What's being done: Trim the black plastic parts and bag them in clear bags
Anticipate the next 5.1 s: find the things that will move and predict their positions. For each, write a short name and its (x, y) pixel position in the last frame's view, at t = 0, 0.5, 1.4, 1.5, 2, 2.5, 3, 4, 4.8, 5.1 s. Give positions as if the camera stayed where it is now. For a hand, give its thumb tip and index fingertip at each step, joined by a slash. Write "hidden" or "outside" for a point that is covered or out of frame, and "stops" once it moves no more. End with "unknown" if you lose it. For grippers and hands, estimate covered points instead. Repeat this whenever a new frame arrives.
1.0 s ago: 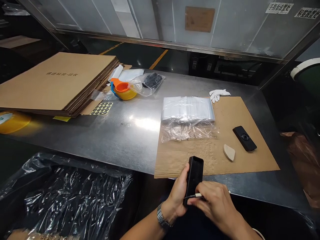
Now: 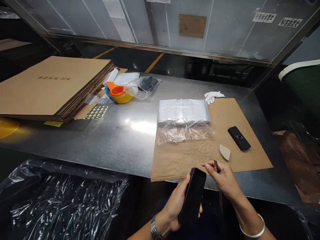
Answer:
black plastic housing: (193, 197) (192, 193) (189, 188) (189, 188) (192, 190) (195, 189) (195, 196) (195, 196) stops
slim utility knife: (217, 168) (208, 179) (205, 200) (207, 194) (216, 182) (212, 209) (203, 190) (204, 190) (203, 189) (203, 186)
left hand: (188, 174)/(202, 195) (186, 173)/(196, 180) (183, 169)/(195, 182) (184, 169)/(196, 182) (185, 168)/(198, 180) (184, 172)/(183, 161) (191, 186)/(185, 171) (192, 189)/(182, 172) (191, 188)/(181, 171) (190, 186)/(181, 172)
right hand: (205, 166)/(203, 171) (197, 179)/(198, 176) (195, 204)/(196, 181) (197, 197)/(198, 179) (205, 179)/(201, 173) (205, 217)/(206, 187) (205, 193)/(198, 180) (206, 192)/(201, 178) (205, 192)/(200, 177) (205, 189)/(201, 176)

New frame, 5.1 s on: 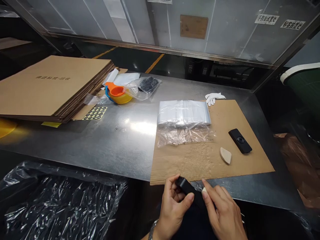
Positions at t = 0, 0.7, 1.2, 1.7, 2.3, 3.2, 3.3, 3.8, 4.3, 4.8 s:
black plastic housing: (194, 200) (197, 202) (198, 212) (198, 211) (199, 211) (201, 209) (198, 201) (197, 205) (196, 205) (197, 201)
slim utility knife: (204, 191) (204, 193) (208, 185) (209, 186) (206, 199) (216, 198) (221, 201) (206, 197) (203, 197) (223, 198)
left hand: (191, 192)/(181, 176) (191, 194)/(183, 179) (197, 209)/(193, 187) (197, 205)/(191, 186) (197, 205)/(188, 186) (193, 198)/(184, 183) (192, 195)/(182, 182) (196, 203)/(183, 184) (196, 207)/(184, 185) (190, 196)/(179, 178)
right hand: (206, 195)/(202, 180) (209, 200)/(201, 183) (197, 190)/(200, 202) (208, 189)/(207, 203) (208, 202)/(206, 212) (207, 203)/(206, 200) (206, 212)/(206, 194) (207, 199)/(207, 209) (205, 200)/(206, 211) (210, 208)/(208, 188)

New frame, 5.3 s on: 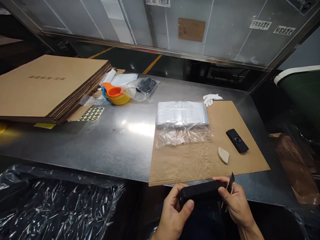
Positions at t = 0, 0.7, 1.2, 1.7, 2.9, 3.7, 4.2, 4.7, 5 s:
black plastic housing: (201, 191) (205, 197) (200, 181) (198, 163) (195, 160) stops
slim utility knife: (230, 189) (230, 187) (225, 167) (238, 151) (240, 156) stops
left hand: (192, 200)/(191, 196) (190, 215)/(195, 196) (189, 185)/(187, 183) (195, 172)/(189, 170) (184, 149)/(182, 142) (184, 117)/(188, 118) (189, 137)/(194, 130) (186, 131)/(189, 122) (184, 127)/(188, 116)
right hand: (218, 187)/(213, 180) (221, 187)/(215, 180) (213, 159)/(209, 157) (236, 156)/(236, 152) (195, 127)/(193, 121) (189, 122)/(190, 118) (192, 123)/(192, 119) (190, 124)/(191, 119) (192, 129)/(193, 125)

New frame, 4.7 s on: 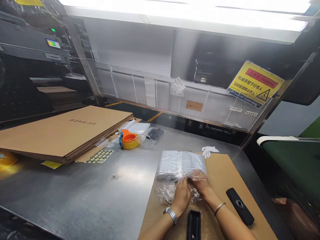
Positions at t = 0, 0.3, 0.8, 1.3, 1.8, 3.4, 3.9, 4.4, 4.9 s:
left hand: (185, 186)/(189, 175) (184, 181)/(189, 169) (189, 182)/(192, 178) (188, 188)/(193, 185) (191, 194)/(196, 193) (193, 186)/(191, 187) unknown
right hand: (190, 177)/(190, 171) (191, 183)/(192, 179) (194, 187)/(192, 179) (196, 200)/(189, 196) (201, 206)/(194, 199) (201, 173)/(200, 172) (201, 169)/(200, 174) (204, 172)/(200, 173) (195, 189)/(191, 179)

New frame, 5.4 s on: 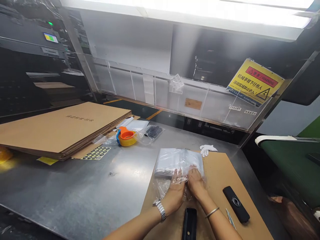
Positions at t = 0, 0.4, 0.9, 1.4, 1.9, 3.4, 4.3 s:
black plastic housing: (190, 225) (190, 225) (190, 225) (190, 225) (190, 225) outside outside
single clear bag: hidden hidden hidden (193, 188) (191, 187) (182, 211) (185, 224)
left hand: (180, 191)/(188, 175) (183, 200)/(192, 188) (188, 189)/(190, 185) (187, 184)/(190, 185) (189, 185)/(191, 185) (181, 219)/(182, 223) outside
right hand: (187, 174)/(188, 169) (189, 181)/(191, 177) (188, 185)/(190, 182) (193, 192)/(194, 188) (192, 189)/(192, 183) outside outside

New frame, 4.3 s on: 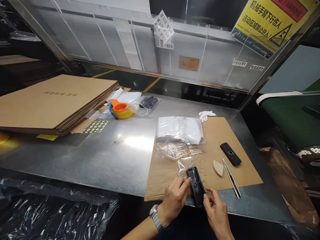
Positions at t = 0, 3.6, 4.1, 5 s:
black plastic housing: hidden (204, 178) (187, 195) (186, 202)
beige wedge sponge: (218, 168) (218, 168) (215, 165) (196, 197)
right hand: (205, 194)/(204, 191) (212, 192)/(216, 172) (215, 168)/(213, 161) (198, 211)/(190, 187)

